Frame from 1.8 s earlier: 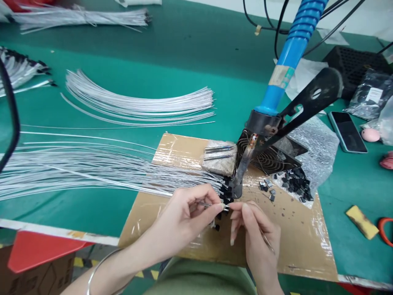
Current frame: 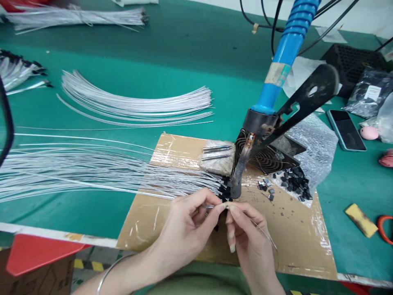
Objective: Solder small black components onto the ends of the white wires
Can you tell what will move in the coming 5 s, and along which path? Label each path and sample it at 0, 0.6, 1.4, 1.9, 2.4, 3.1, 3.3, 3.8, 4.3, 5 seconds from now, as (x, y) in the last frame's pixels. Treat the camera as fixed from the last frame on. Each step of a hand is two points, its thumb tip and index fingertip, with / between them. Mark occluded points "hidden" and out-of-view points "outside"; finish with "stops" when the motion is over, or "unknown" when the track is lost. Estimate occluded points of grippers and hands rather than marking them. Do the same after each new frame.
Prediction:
small bunch of white wires: (136, 193) (136, 194) (137, 191) (138, 193) (140, 194) (141, 193) (141, 192) (144, 191) (144, 188) (145, 185)
thin solder wire: (264, 234) (261, 232) (264, 227) (266, 232) (270, 231) (275, 231) (268, 228) (266, 228) (264, 223) (261, 232)
small black component: hidden hidden hidden hidden hidden (241, 206) (232, 206) (231, 206) (234, 200) (234, 194)
left hand: (226, 205)/(221, 217) (224, 201)/(220, 213) (220, 205)/(222, 217) (221, 202)/(223, 213) (221, 201)/(223, 207) (219, 201)/(221, 210) (224, 203)/(224, 213) (227, 204)/(225, 213) (227, 198)/(226, 208) (226, 191)/(226, 201)

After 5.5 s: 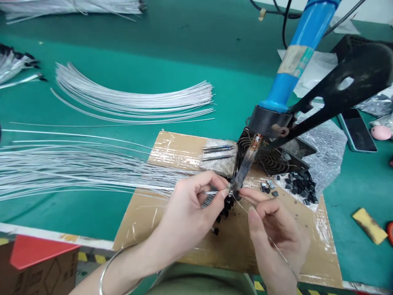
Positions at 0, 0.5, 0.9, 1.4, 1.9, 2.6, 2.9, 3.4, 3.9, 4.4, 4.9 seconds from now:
thin solder wire: (265, 234) (266, 233) (265, 233) (266, 236) (265, 236) (264, 236) (264, 236) (263, 238) (257, 241) stops
right hand: (250, 206)/(251, 224) (250, 207)/(251, 224) (249, 207)/(250, 223) (249, 207)/(251, 223) (247, 207)/(250, 223) (247, 206)/(248, 222) (246, 206)/(246, 221) (245, 207)/(245, 221) (240, 210)/(242, 217) (240, 209)/(241, 216) (241, 208)/(241, 213)

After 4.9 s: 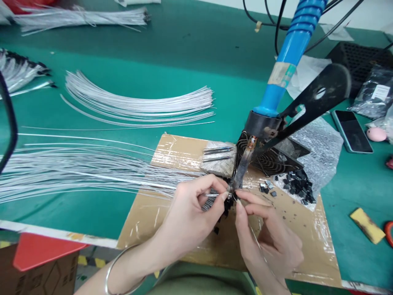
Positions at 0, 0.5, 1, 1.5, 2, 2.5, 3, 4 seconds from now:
small bunch of white wires: hidden hidden hidden hidden hidden (134, 128) (133, 129) (128, 138)
thin solder wire: (255, 238) (256, 238) (262, 238) (258, 241) (262, 240) (272, 239) (271, 240) (267, 241)
small black component: (234, 194) (234, 195) (233, 198) (229, 206) hidden hidden hidden hidden
left hand: (223, 194)/(226, 202) (223, 194)/(227, 203) (222, 197)/(223, 205) (216, 198)/(221, 207) (146, 127)/(144, 130) (177, 126)/(169, 126) (162, 116)/(151, 116) (173, 139)/(173, 145)
right hand: (239, 206)/(240, 211) (240, 204)/(239, 211) (247, 202)/(245, 208) (232, 204)/(228, 216) (245, 206)/(238, 211) (257, 205)/(244, 210) (256, 206)/(243, 211) (250, 206)/(241, 213)

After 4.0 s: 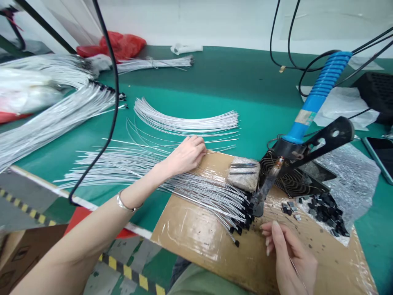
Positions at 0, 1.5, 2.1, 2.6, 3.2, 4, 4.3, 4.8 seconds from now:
small bunch of white wires: (174, 148) (175, 185) (178, 187) (180, 192) stops
thin solder wire: (291, 262) (279, 268) (275, 267) (297, 264) (285, 258) (288, 253) stops
left hand: (204, 152)/(204, 157) (211, 212)/(200, 218) (246, 231)/(240, 244) (248, 220)/(240, 229) (249, 220)/(244, 230) (245, 219)/(241, 233) (247, 219)/(244, 231) (243, 217)/(245, 231)
right hand: (273, 222)/(262, 230) (251, 232)/(251, 251) (251, 234)/(249, 246) (287, 229)/(260, 227) (255, 225)/(247, 223) (254, 224)/(247, 228) stops

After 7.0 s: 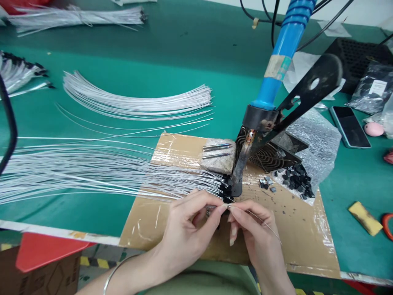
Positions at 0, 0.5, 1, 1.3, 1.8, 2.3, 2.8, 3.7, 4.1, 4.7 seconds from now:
small bunch of white wires: (138, 193) (139, 193) (143, 195) (144, 195) (141, 195) (141, 194) (145, 192) (147, 191) (147, 187) (146, 184)
thin solder wire: (265, 225) (265, 227) (285, 235) (311, 225) (312, 229) (320, 245) (279, 235) (269, 232) (263, 234) (261, 231)
small black component: hidden hidden hidden (271, 189) (272, 189) (282, 204) (241, 209) (235, 206) (235, 199) (234, 190)
left hand: (220, 203)/(225, 215) (220, 201)/(224, 213) (220, 200)/(223, 206) (221, 202)/(224, 209) (219, 203)/(222, 210) (219, 200)/(220, 209) (227, 208)/(226, 215) (226, 203)/(225, 211) (227, 196)/(225, 203) (225, 189)/(225, 196)
right hand: (233, 206)/(228, 212) (234, 206)/(228, 207) (262, 203)/(252, 198) (274, 191)/(272, 188) (272, 191)/(274, 197) (282, 202)/(282, 202) (244, 203)/(241, 206) (262, 207)/(243, 192) (258, 210)/(255, 231) (245, 204)/(244, 218)

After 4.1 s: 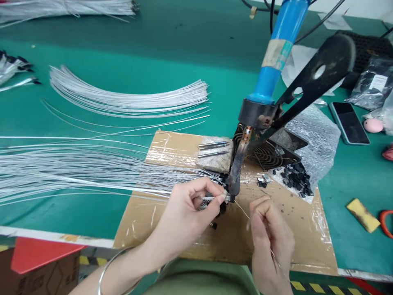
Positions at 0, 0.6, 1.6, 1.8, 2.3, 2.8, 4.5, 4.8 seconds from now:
small bunch of white wires: (138, 189) (137, 186) (135, 182) (135, 183) (134, 182) (132, 183) stops
thin solder wire: (261, 235) (258, 232) (261, 226) (261, 228) (260, 228) (258, 228) (255, 229) (254, 229)
small black component: (232, 199) (231, 190) stops
left hand: (224, 196)/(222, 204) (222, 189)/(222, 196) (221, 185)/(222, 193) (220, 185)/(222, 191) (219, 186)/(222, 192) (220, 185)/(223, 194) stops
right hand: (256, 211)/(253, 232) (242, 205)/(242, 219) (245, 200)/(245, 214) (243, 200)/(243, 215) (242, 200)/(244, 213) (241, 201)/(242, 213) (237, 203)/(239, 212) (238, 201)/(238, 212)

